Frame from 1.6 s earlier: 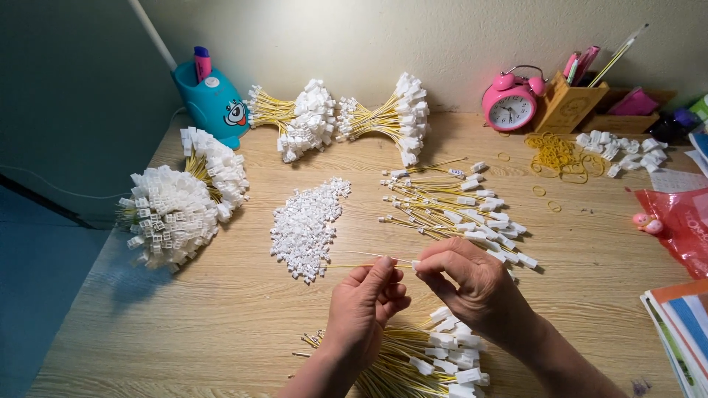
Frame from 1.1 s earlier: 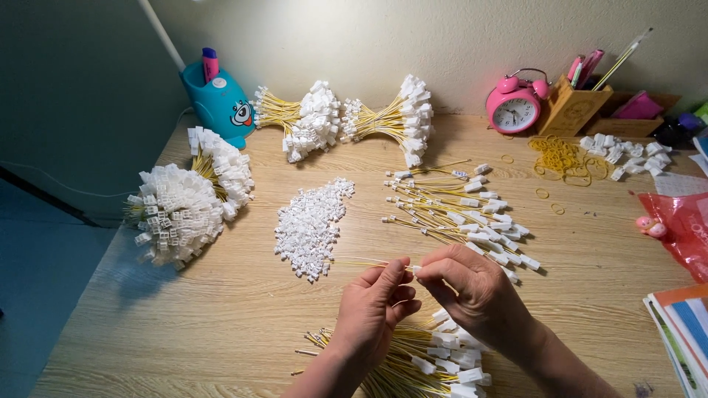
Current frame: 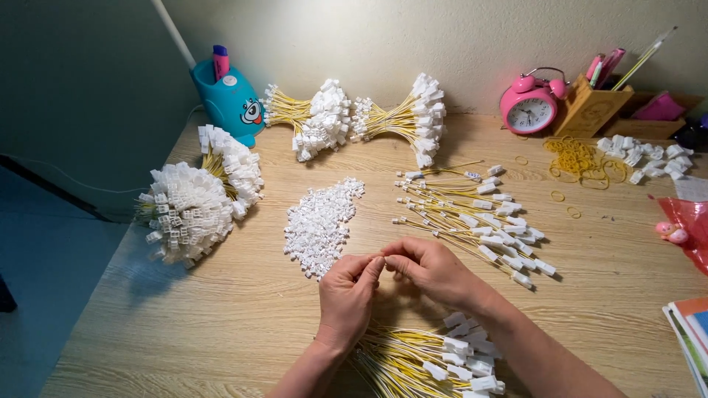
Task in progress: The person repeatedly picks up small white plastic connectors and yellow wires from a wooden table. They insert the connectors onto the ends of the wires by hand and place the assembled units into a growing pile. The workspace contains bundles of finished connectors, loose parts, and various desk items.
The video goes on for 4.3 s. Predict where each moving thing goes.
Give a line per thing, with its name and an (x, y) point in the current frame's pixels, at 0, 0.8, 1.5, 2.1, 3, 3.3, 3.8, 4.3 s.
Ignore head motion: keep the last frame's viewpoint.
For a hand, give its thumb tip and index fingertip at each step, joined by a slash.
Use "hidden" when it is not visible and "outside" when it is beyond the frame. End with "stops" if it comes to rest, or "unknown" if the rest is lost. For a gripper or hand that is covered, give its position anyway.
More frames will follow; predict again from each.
yellow and white wire pair with plug: (409, 263) (412, 262) (415, 262) (422, 252) stops
small white plastic connector: hidden hidden hidden hidden hidden (386, 247) (369, 239) (374, 242)
left hand: (382, 262)/(386, 256) (345, 230)/(343, 221) (342, 233)/(339, 228) (378, 244)/(375, 232) (388, 247)/(389, 249) (387, 249)/(388, 247) (368, 241)/(370, 232) (371, 244)/(372, 240)
right hand: (388, 261)/(379, 261) (393, 264)/(395, 264) (394, 261)/(395, 262) (400, 249)/(401, 250) (392, 249)/(394, 253) (397, 242)/(400, 247) (398, 241)/(401, 248) (395, 244)/(396, 252)

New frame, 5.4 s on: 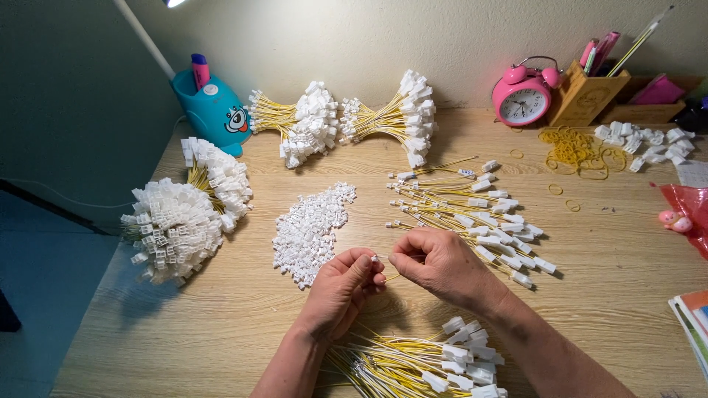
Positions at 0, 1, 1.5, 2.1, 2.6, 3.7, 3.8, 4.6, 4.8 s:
right hand: (395, 258)/(402, 268) (395, 260)/(402, 270) (384, 259)/(385, 267) (391, 251)/(381, 242) (383, 271)/(377, 272) (391, 257)/(398, 264) stops

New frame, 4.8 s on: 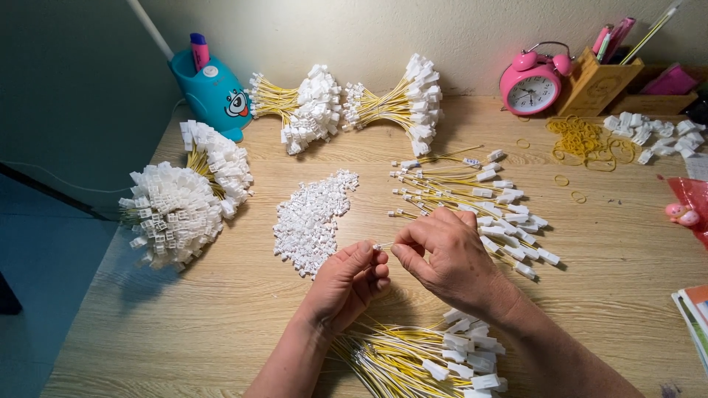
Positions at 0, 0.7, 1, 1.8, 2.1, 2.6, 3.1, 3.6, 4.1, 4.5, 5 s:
yellow and white wire pair with plug: (418, 247) (420, 248) (420, 248) (455, 225) (443, 232) (443, 232) (443, 232) (443, 232) (443, 232) (443, 232) hidden
small white plastic connector: (376, 245) (379, 247) (378, 246) (418, 219) (395, 230) stops
yellow and white wire pair with plug: hidden hidden hidden hidden hidden (424, 329) (425, 310) (413, 278) (400, 292) (398, 280) (388, 257)
left hand: (374, 245)/(378, 253) (374, 247)/(379, 256) (373, 245)/(379, 256) (333, 226)/(333, 215) (372, 281)/(376, 268) (426, 341)/(419, 326) (395, 332)/(390, 309) (430, 301)/(420, 277) (407, 297)/(404, 299) (356, 287)/(356, 296) (371, 260)/(373, 261)
right hand: (395, 248)/(404, 254) (395, 249)/(404, 255) (394, 247)/(403, 255) (417, 224)/(421, 221) (442, 296)/(445, 294) (446, 354)/(449, 333) (481, 318)/(481, 325) (440, 286)/(446, 293) (433, 297)/(439, 304) (450, 281)/(453, 290) (383, 259)/(387, 265)

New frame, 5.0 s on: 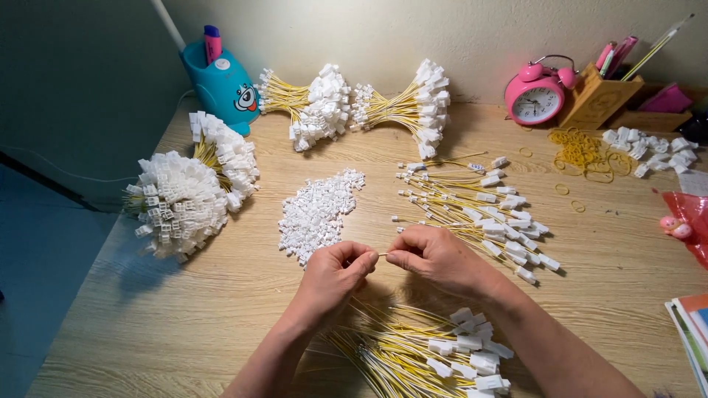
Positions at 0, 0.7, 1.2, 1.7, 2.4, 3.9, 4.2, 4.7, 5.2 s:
yellow and white wire pair with plug: (394, 255) (405, 253) (409, 258) (406, 252) (407, 260) (409, 249) stops
left hand: (377, 258)/(377, 259) (372, 250)/(372, 254) (377, 251)/(377, 255) (358, 250)/(355, 245) (343, 227)/(337, 224) (357, 233)/(359, 233) (359, 236)/(363, 236) stops
right hand: (389, 257)/(393, 264) (390, 251)/(396, 262) (386, 255)/(382, 260) (388, 245)/(389, 250) (387, 253)/(386, 254) (391, 243)/(397, 247) stops

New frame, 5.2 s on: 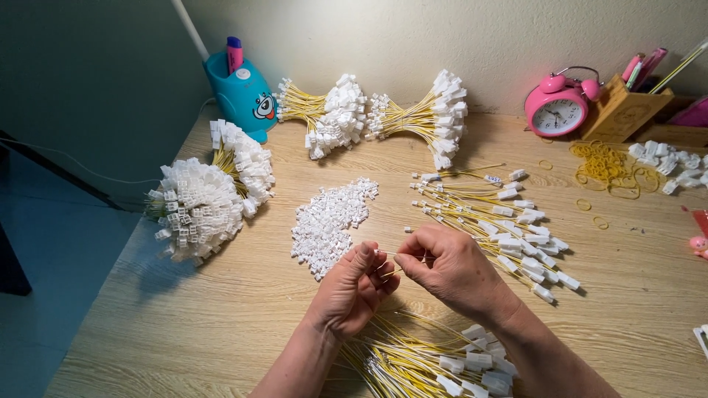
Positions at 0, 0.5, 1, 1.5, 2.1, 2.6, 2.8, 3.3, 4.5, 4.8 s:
yellow and white wire pair with plug: (420, 264) (419, 265) (422, 262) (422, 259) (417, 253) (418, 251) (418, 251) (421, 251) stops
right hand: (401, 257)/(406, 265) (398, 259)/(404, 266) (401, 254)/(403, 256) (393, 258)/(394, 258) (392, 259)/(398, 257) stops

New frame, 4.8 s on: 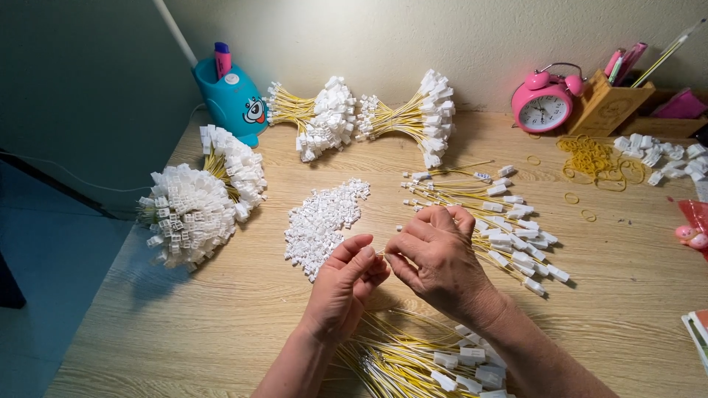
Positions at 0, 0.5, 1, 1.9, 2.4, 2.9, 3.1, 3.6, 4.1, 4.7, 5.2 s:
yellow and white wire pair with plug: (415, 247) (416, 243) (428, 225) stops
small white plastic connector: (378, 253) (377, 248) (382, 233) stops
yellow and white wire pair with plug: hidden hidden hidden (396, 271) (387, 255) (379, 255) (381, 255) (401, 262) (413, 266) (428, 267) (421, 273)
left hand: (370, 252)/(370, 240) (372, 250)/(370, 238) (391, 263)/(391, 245) (400, 270)/(405, 264) (382, 250)/(383, 244) (395, 260)/(398, 261) (383, 252)/(386, 259) (368, 243)/(371, 248) (382, 256)/(385, 254) (348, 236)/(343, 228) (341, 267)/(344, 263)
right hand: (387, 254)/(393, 258) (388, 250)/(395, 253) (455, 299)/(464, 294) (413, 284)/(416, 296) (418, 277)/(410, 272) (417, 275)/(407, 275) (422, 276)/(412, 277) (442, 273)/(432, 271) (390, 259)/(389, 266) (403, 255)/(403, 262) (397, 268)/(396, 266)

